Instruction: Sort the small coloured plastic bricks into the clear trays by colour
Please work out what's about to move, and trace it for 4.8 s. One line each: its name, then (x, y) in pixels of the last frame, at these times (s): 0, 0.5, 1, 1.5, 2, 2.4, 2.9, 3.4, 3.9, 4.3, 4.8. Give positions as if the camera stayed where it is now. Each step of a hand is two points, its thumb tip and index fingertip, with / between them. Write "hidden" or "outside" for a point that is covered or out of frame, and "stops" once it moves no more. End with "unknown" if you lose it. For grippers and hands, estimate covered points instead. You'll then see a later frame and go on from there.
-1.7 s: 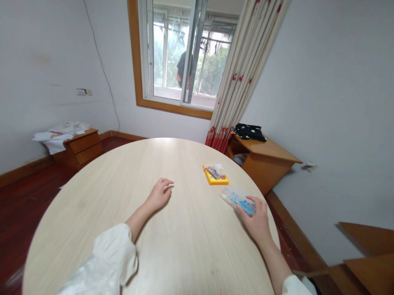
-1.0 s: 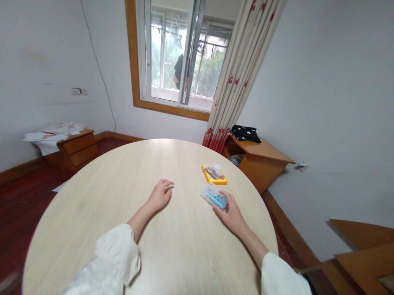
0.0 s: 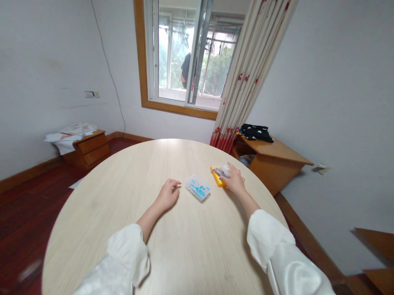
clear case of blue bricks: (198, 188) (198, 188) (198, 188) (198, 188) (196, 189) (196, 188) (218, 176) (225, 173) stops
clear case of brown bricks: (221, 173) (212, 173) (199, 182) (200, 183) (200, 182) (199, 180) (220, 170) (229, 169) stops
small clear case with white label: (225, 170) (217, 170) (203, 176) (203, 178) (204, 177) (203, 175) (224, 165) (233, 164) stops
left hand: (176, 190)/(181, 185) (176, 189)/(181, 185) (183, 191)/(185, 186) (183, 192)/(186, 189) (183, 192)/(186, 189) (184, 192)/(186, 189) (183, 192)/(185, 189) (182, 190)/(184, 188) (172, 187)/(167, 194) (185, 210)/(177, 188) (186, 213)/(176, 192)
right hand: (221, 176)/(228, 163) (211, 176)/(215, 164) (202, 184)/(202, 174) (202, 191)/(223, 169) (198, 197)/(215, 176) (198, 197)/(216, 176) (215, 182)/(237, 170) (222, 180)/(244, 170) (206, 190)/(202, 186) (189, 205)/(191, 185) unknown

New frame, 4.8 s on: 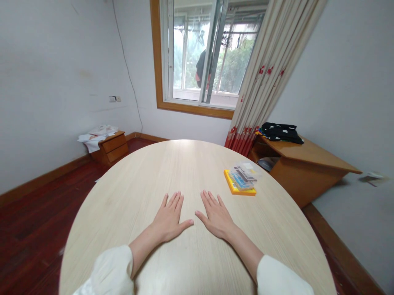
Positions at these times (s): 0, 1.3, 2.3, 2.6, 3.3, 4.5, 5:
clear case of blue bricks: (241, 181) (241, 181) (241, 181) (241, 181) (241, 181) hidden (220, 184)
clear case of brown bricks: (245, 175) (245, 175) (245, 175) (245, 175) (245, 175) hidden (223, 176)
small clear case with white label: (249, 169) (249, 169) (249, 169) (249, 169) (249, 169) hidden (228, 170)
yellow printed box: (239, 184) (239, 184) (239, 184) (239, 184) (239, 184) hidden (216, 188)
left hand: (193, 221)/(185, 197) (189, 209)/(187, 184) (189, 210)/(193, 190) (191, 214)/(193, 192) (177, 197)/(171, 208) (177, 198)/(174, 205) (177, 197)/(174, 203)

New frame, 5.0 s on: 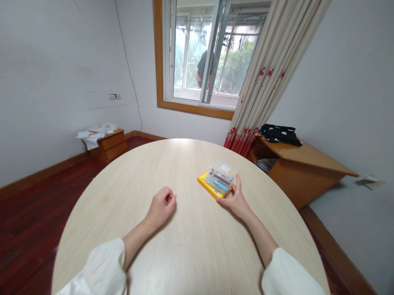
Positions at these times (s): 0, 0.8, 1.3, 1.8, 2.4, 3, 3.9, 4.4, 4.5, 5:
clear case of blue bricks: (217, 184) (200, 199) (197, 189) (196, 188) (194, 180) stops
clear case of brown bricks: (221, 175) (199, 191) (197, 182) (195, 181) (194, 172) stops
small clear case with white label: (226, 170) (205, 185) (201, 176) (200, 175) (198, 167) stops
yellow printed box: (214, 187) (194, 202) (193, 193) (193, 192) (191, 184) stops
left hand: (174, 195)/(171, 201) (183, 210)/(181, 187) (177, 202)/(175, 199) (178, 202)/(171, 208) (178, 206)/(177, 209) (178, 203)/(176, 208) (176, 200)/(167, 208) stops
right hand: (218, 196)/(239, 174) (208, 215)/(214, 180) (207, 203)/(212, 184) (207, 205)/(208, 208) (206, 205)/(202, 195) (206, 205)/(201, 195) (214, 195)/(219, 206) (215, 195)/(220, 205) (215, 194)/(220, 204) (207, 196)/(214, 178)

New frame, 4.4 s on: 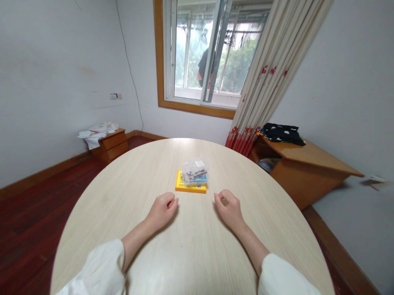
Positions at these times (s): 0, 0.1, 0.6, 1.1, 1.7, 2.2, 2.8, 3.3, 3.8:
left hand: (176, 200)/(168, 208) (177, 200)/(168, 208) (176, 199)/(168, 207) (176, 200)/(176, 200) (176, 201)/(178, 197) (175, 199)/(177, 195) (174, 198)/(176, 195) (174, 193)/(179, 178) (174, 193)/(182, 183)
right hand: (216, 194)/(221, 205) (216, 194)/(221, 204) (207, 195)/(215, 177) (204, 198)/(208, 179) (201, 201)/(203, 181) stops

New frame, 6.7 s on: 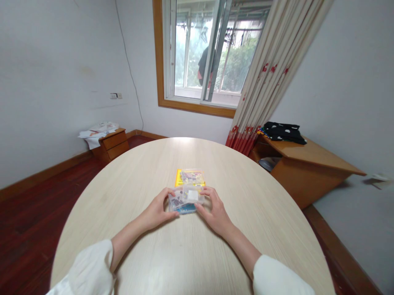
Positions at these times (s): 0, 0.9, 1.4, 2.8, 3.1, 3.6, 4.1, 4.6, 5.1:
clear case of blue bricks: (185, 206) (167, 190) stops
clear case of brown bricks: (184, 199) (165, 183) stops
small clear case with white label: (193, 195) (195, 201) (185, 205) (183, 205) (184, 203) (187, 212) (185, 205) (164, 198) (138, 178)
bunch of tiny yellow bricks: hidden hidden hidden (180, 207) (181, 211) (182, 220) stops
left hand: (178, 213)/(174, 199) (169, 194)/(164, 186) (183, 207)/(183, 192) (183, 214)/(180, 189) (181, 219)/(184, 193) (174, 227)/(193, 208) (179, 217)/(185, 197) (165, 189)/(162, 189) (133, 176)/(129, 176)
right hand: (198, 203)/(200, 196) (198, 206)/(196, 193) (189, 213)/(185, 201) (196, 203)/(190, 202) (200, 201)/(195, 201) (200, 202)/(194, 200) (201, 199)/(196, 195) (201, 200)/(197, 193) (200, 200)/(195, 196)

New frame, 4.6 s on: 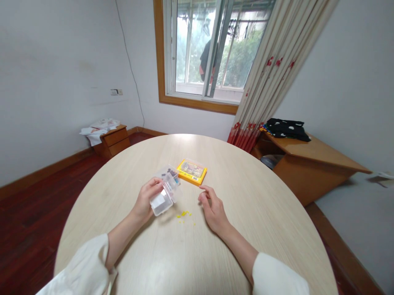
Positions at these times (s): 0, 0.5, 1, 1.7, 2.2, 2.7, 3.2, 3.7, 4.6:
clear case of brown bricks: (167, 175) (167, 175) (167, 175) (162, 177) (184, 202) (184, 201) (188, 209) (187, 196) (185, 194)
small clear case with white label: (164, 194) (139, 174) (140, 179) stops
left hand: (166, 185)/(163, 186) (133, 172)/(130, 173) (134, 178)/(128, 172) (165, 184)/(163, 174) (184, 210)/(181, 193) (187, 209)/(184, 187) (188, 216)/(183, 182) (181, 199)/(179, 185) (180, 197)/(180, 190)
right hand: (202, 196)/(199, 190) (202, 196)/(196, 193) (201, 197)/(196, 195) (201, 196)/(195, 194) (188, 210)/(185, 194) (193, 210)/(185, 195) (204, 198)/(195, 198) (208, 195)/(200, 187) (207, 198)/(200, 190)

